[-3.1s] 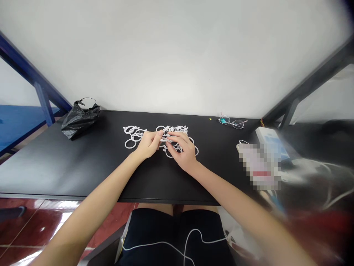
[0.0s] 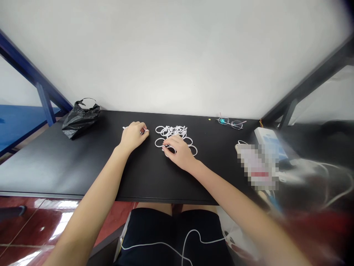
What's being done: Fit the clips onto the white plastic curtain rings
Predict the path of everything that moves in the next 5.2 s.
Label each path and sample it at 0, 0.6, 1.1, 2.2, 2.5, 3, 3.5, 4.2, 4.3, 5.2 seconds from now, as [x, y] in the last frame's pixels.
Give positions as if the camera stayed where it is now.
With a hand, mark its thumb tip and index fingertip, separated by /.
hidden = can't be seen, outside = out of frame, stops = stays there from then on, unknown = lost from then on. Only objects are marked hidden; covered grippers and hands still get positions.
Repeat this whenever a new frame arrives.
white plastic curtain ring: [142, 134] [142, 143] stops
left hand: [147, 131]/[146, 133] [148, 131]/[147, 133] [164, 140]/[162, 141] [159, 143]/[161, 142] [158, 137]/[161, 137] [162, 136]/[162, 134] [165, 135]/[165, 136] [166, 132]/[167, 136] [167, 132]/[167, 137] [164, 128]/[166, 141]
right hand: [164, 147]/[162, 148] [163, 152]/[159, 153] [165, 151]/[162, 150] [167, 148]/[162, 148] [168, 148]/[162, 149] [162, 150]/[161, 138] [162, 148]/[160, 144] [166, 144]/[161, 142] stops

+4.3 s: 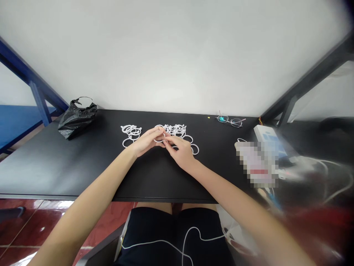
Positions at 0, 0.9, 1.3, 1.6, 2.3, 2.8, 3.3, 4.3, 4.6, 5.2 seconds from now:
white plastic curtain ring: [159, 137] [160, 140] [162, 140] [162, 140] [162, 139] [163, 140] [164, 139] [142, 133] hidden hidden
white plastic curtain ring: hidden hidden hidden hidden hidden hidden hidden [169, 153] [168, 153] [165, 138]
left hand: [165, 131]/[166, 135] [163, 127]/[165, 140] [166, 132]/[162, 146] [168, 133]/[162, 146] [162, 137]/[160, 145] [164, 139]/[162, 146] [167, 134]/[163, 144] [148, 132]/[145, 133] [148, 133]/[145, 133] [162, 135]/[165, 132]
right hand: [166, 142]/[160, 140] [165, 142]/[162, 142] [165, 141]/[162, 140] [166, 140]/[163, 142] [166, 140]/[168, 147] [166, 140]/[166, 147] [167, 139]/[166, 145] [163, 154]/[155, 147] [165, 152]/[157, 151] [170, 143]/[159, 143]

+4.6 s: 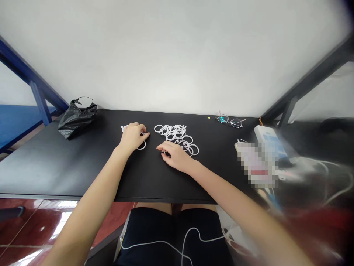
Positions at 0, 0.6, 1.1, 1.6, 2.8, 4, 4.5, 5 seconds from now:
white plastic curtain ring: [168, 153] [165, 138] [168, 139] [170, 139] [167, 142] [146, 133] stops
left hand: [149, 133]/[146, 133] [162, 136]/[165, 132] [166, 138]/[166, 135] [167, 138]/[167, 135] [165, 137]/[164, 139] [147, 131]/[149, 131] [148, 133]/[150, 131] [163, 139]/[165, 135]
right hand: [165, 153]/[157, 152] [170, 143]/[159, 143] [167, 144]/[162, 141] [164, 144]/[165, 132] [160, 146]/[161, 137] [166, 145]/[164, 141] [169, 144]/[166, 139] [169, 141]/[167, 133]

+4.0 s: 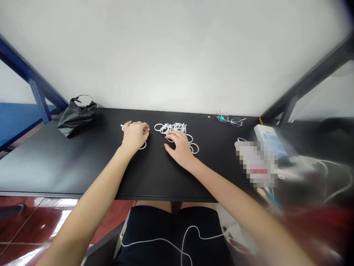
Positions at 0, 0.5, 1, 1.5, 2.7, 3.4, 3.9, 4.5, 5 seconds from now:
white plastic curtain ring: hidden [171, 138] [171, 138] [171, 139] [172, 135] [176, 133] [172, 136] [170, 135] [166, 133]
left hand: [146, 130]/[149, 130] [147, 132]/[150, 130] [163, 137]/[165, 133] [165, 141]/[169, 138] [168, 135]/[168, 136] [169, 139]/[169, 134] [170, 145]/[173, 128] [171, 141]/[173, 129] [167, 136]/[170, 127]
right hand: [166, 144]/[163, 140] [168, 142]/[166, 138] [168, 140]/[166, 132] [168, 139]/[162, 134] [175, 132]/[175, 131] [177, 130]/[178, 131] [167, 136]/[169, 139] [173, 129]/[173, 135] [168, 132]/[167, 144]

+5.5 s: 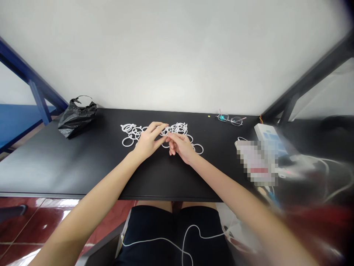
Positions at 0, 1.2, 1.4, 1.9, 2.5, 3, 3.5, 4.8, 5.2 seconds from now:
white plastic curtain ring: [165, 133] [167, 133] [161, 130] [148, 129] [148, 131] [148, 131] [148, 131] hidden hidden
white plastic curtain ring: [166, 143] [166, 143] [166, 143] [166, 143] [167, 146] [166, 145] [167, 138] [161, 138] [161, 138]
left hand: [167, 135]/[169, 126] [166, 135]/[171, 127] [163, 132]/[166, 122] [148, 131]/[146, 128] [144, 131]/[144, 127] [152, 127]/[153, 124] [167, 133]/[164, 141] [157, 129]/[163, 134] [160, 129]/[163, 135]
right hand: [168, 132]/[167, 141] [170, 130]/[168, 138] [170, 129]/[168, 137] [164, 145]/[161, 146] [165, 149]/[162, 149] [165, 146]/[160, 145] [170, 138]/[167, 140] [164, 141]/[164, 145] [164, 141]/[164, 143]

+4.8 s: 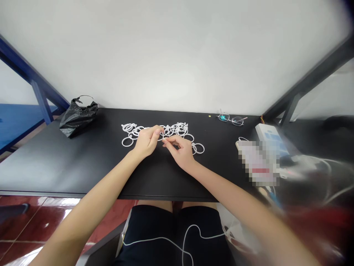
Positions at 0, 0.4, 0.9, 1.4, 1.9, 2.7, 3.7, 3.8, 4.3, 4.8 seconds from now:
white plastic curtain ring: [161, 137] [162, 138] [164, 133] [151, 132] hidden hidden hidden hidden hidden hidden
white plastic curtain ring: [161, 129] [161, 129] [161, 129] [161, 129] [161, 129] [168, 134] [166, 131] [167, 131] stops
left hand: [158, 129]/[163, 134] [161, 128]/[163, 135] [169, 135]/[168, 131] [154, 132]/[153, 130] [160, 137]/[164, 133] [166, 137]/[168, 137] [165, 135]/[167, 138] [165, 136]/[168, 138] [169, 138]/[169, 140] [170, 137]/[168, 126]
right hand: [164, 141]/[164, 144] [165, 141]/[164, 143] [170, 135]/[169, 135] [164, 147]/[163, 135] [160, 150]/[161, 136] [172, 142]/[170, 143] [170, 135]/[168, 130] [170, 135]/[168, 133] stops

